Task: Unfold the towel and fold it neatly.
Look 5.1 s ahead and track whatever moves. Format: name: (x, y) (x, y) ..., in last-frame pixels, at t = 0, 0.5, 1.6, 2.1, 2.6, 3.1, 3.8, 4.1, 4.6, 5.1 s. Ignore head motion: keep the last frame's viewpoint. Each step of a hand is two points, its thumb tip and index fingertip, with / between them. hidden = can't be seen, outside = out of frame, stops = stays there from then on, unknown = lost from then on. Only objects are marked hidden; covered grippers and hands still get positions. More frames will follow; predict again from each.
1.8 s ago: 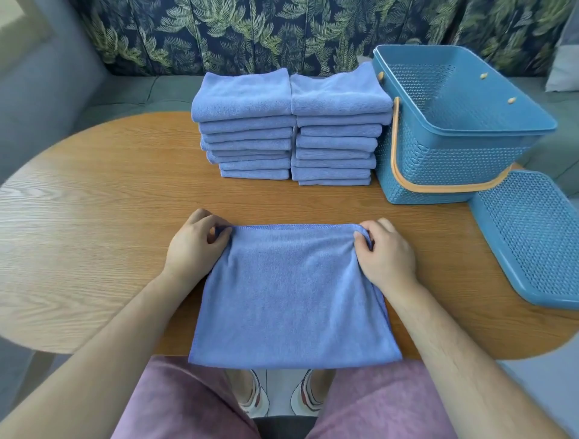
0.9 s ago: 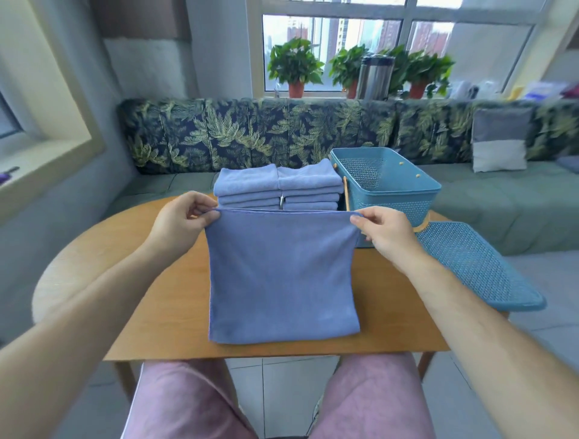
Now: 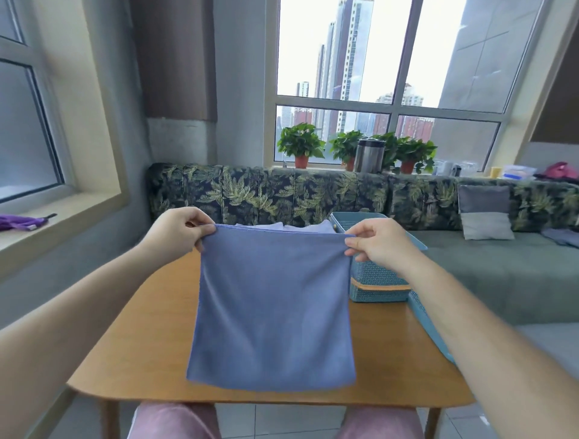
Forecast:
blue microfiber towel: (273, 308) (283, 272) (275, 337) (275, 335) (273, 333) (274, 333) (281, 342) (280, 338) (282, 348) (281, 329)
left hand: (212, 230)/(212, 231) (219, 262)/(218, 263) (228, 305)/(227, 308) (231, 306)/(229, 309) (263, 325)/(263, 310) (258, 320)/(266, 309) (272, 341)/(275, 323) (261, 351)/(269, 329) (250, 393)/(267, 380) (264, 315)/(267, 306)
right hand: (352, 242)/(350, 240) (347, 273)/(344, 271) (332, 315)/(331, 315) (325, 313)/(328, 313) (281, 329)/(288, 312) (285, 329)/(292, 321) (286, 344)/(287, 324) (295, 349)/(293, 327) (317, 396)/(299, 378) (303, 318)/(298, 313)

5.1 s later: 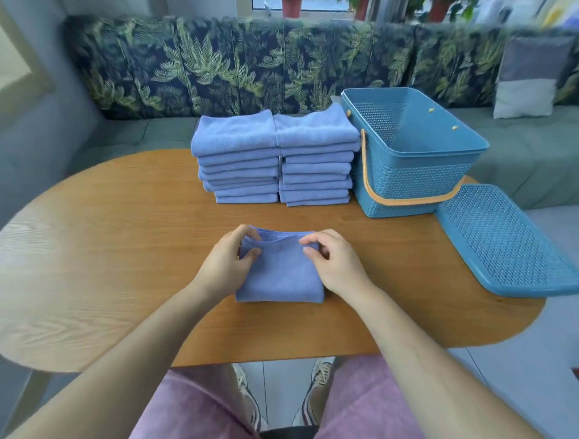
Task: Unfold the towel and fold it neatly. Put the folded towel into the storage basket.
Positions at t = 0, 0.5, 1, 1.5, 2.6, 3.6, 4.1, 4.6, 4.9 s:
blue microfiber towel: (280, 267) (280, 260) (279, 263) (278, 263) (284, 245) (279, 194) (334, 61) (401, 96) (384, 132)
left hand: (257, 251)/(259, 242) (275, 246)/(274, 227) (275, 254)/(272, 231) (238, 252)/(236, 238) (275, 246)/(274, 228) (271, 194)/(262, 176) (321, 56)/(317, 41) (396, 98)/(389, 92) (386, 136)/(377, 133)
right hand: (308, 250)/(301, 245) (291, 245)/(286, 219) (286, 255)/(295, 231) (314, 259)/(323, 244) (295, 244)/(300, 224) (290, 199)/(301, 182) (351, 69)/(362, 54) (422, 98)/(416, 88) (403, 140)/(394, 128)

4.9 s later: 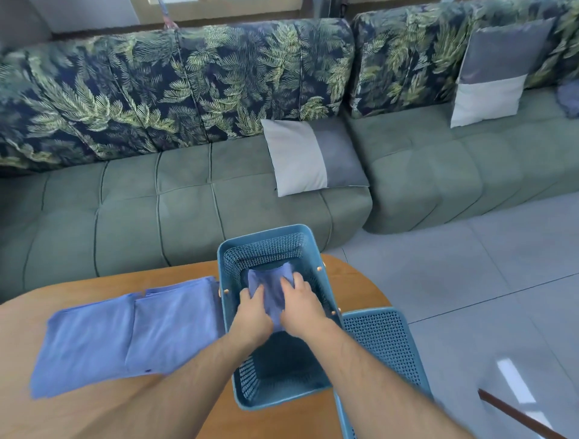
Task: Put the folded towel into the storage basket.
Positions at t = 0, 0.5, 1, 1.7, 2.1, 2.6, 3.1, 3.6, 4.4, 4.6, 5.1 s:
blue microfiber towel: (272, 290) (271, 277) (271, 279) (274, 286) stops
blue microfiber towel: (88, 342) (88, 342) (88, 342) (88, 342) (88, 342) (86, 338) (69, 348) (53, 379) (274, 329) (281, 337) (284, 340)
left hand: (265, 316)/(265, 291) (270, 285)/(259, 269) (273, 293)/(264, 267) (214, 314)/(216, 298) (103, 358)/(94, 339) (47, 370)/(45, 368) (43, 384)/(17, 388) (30, 426)/(36, 363) (264, 355)/(265, 340) (269, 357)/(267, 343) (271, 345)/(271, 313)
right hand: (287, 311)/(284, 281) (286, 294)/(287, 267) (274, 290)/(275, 264) (221, 317)/(219, 302) (115, 357)/(119, 340) (120, 366)/(105, 351) (91, 352)/(85, 344) (114, 372)/(96, 331) (299, 354)/(294, 314) (302, 349)/(304, 322) (300, 340)/(291, 305)

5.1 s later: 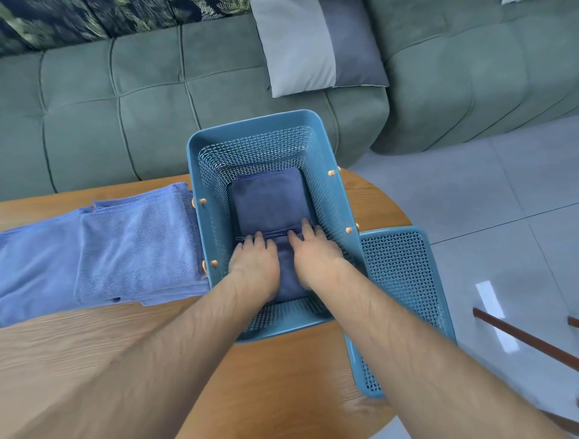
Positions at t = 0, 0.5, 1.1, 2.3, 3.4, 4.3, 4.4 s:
blue microfiber towel: (284, 265) (266, 272) stops
blue microfiber towel: (138, 243) (138, 243) (125, 232) (263, 192) (270, 195) stops
blue microfiber towel: hidden hidden (123, 266) (123, 266) (123, 266) (122, 237) (109, 236)
left hand: (267, 271)/(266, 234) (185, 244)/(183, 208) (113, 273)/(126, 235) (243, 253)/(249, 226) (239, 200)/(236, 164) (112, 272)/(103, 231) (88, 270)/(90, 232)
right hand: (304, 265)/(292, 225) (225, 241)/(220, 201) (132, 218)/(167, 193) (294, 213)/(278, 185) (259, 201)/(256, 160) (174, 265)/(151, 240) (169, 263)/(139, 240)

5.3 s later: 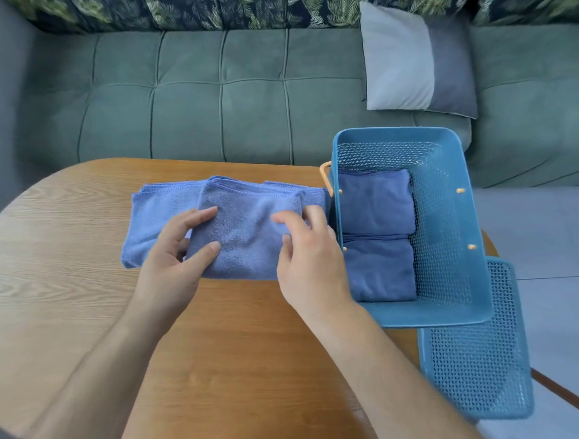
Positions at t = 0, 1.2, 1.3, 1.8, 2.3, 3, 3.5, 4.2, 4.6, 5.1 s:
blue microfiber towel: (246, 229) (379, 266) (379, 267) (383, 270) stops
blue microfiber towel: (158, 217) (158, 217) (158, 217) (158, 217) (158, 217) (183, 234) (269, 212) (377, 196) (376, 192) (388, 197)
left hand: (222, 244)/(216, 209) (367, 263)/(364, 239) (365, 262)/(363, 240) (352, 229)/(350, 198) (182, 236)/(176, 213) (156, 253)/(141, 237) (242, 232)/(243, 194) (360, 208)/(357, 196) (369, 222)/(370, 182) (376, 212)/(369, 177)
right hand: (289, 244)/(274, 219) (393, 276)/(384, 241) (395, 276)/(382, 242) (366, 245)/(370, 201) (220, 236)/(219, 200) (211, 242)/(205, 203) (317, 238)/(305, 182) (408, 205)/(397, 195) (385, 223)/(385, 183) (395, 218)/(397, 179)

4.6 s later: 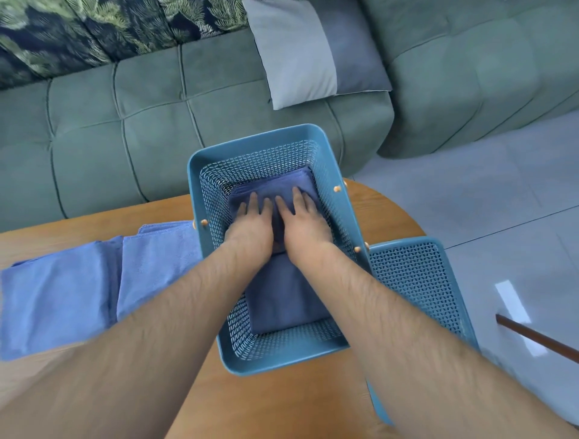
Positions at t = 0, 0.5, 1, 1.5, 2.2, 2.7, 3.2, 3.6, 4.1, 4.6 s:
blue microfiber towel: (156, 264) (156, 264) (156, 264) (141, 279) (281, 275) (290, 286) (292, 295) stops
blue microfiber towel: (54, 299) (54, 299) (54, 299) (54, 299) (54, 299) (54, 299) (54, 299) (54, 299) (54, 299) (23, 315)
left hand: (272, 239)/(263, 196) (236, 244)/(220, 205) (159, 294)/(139, 265) (127, 299)/(127, 268) (274, 310)/(271, 283) (272, 298)/(272, 265) (277, 290)/(281, 252) (141, 280)/(128, 243) (33, 335)/(13, 312) outside
right hand: (290, 235)/(280, 192) (255, 245)/(245, 202) (173, 301)/(176, 253) (161, 291)/(164, 256) (309, 302)/(300, 261) (308, 293)/(295, 258) (285, 280)/(280, 248) (155, 284)/(146, 257) (74, 317)/(80, 286) (69, 321)/(46, 281)

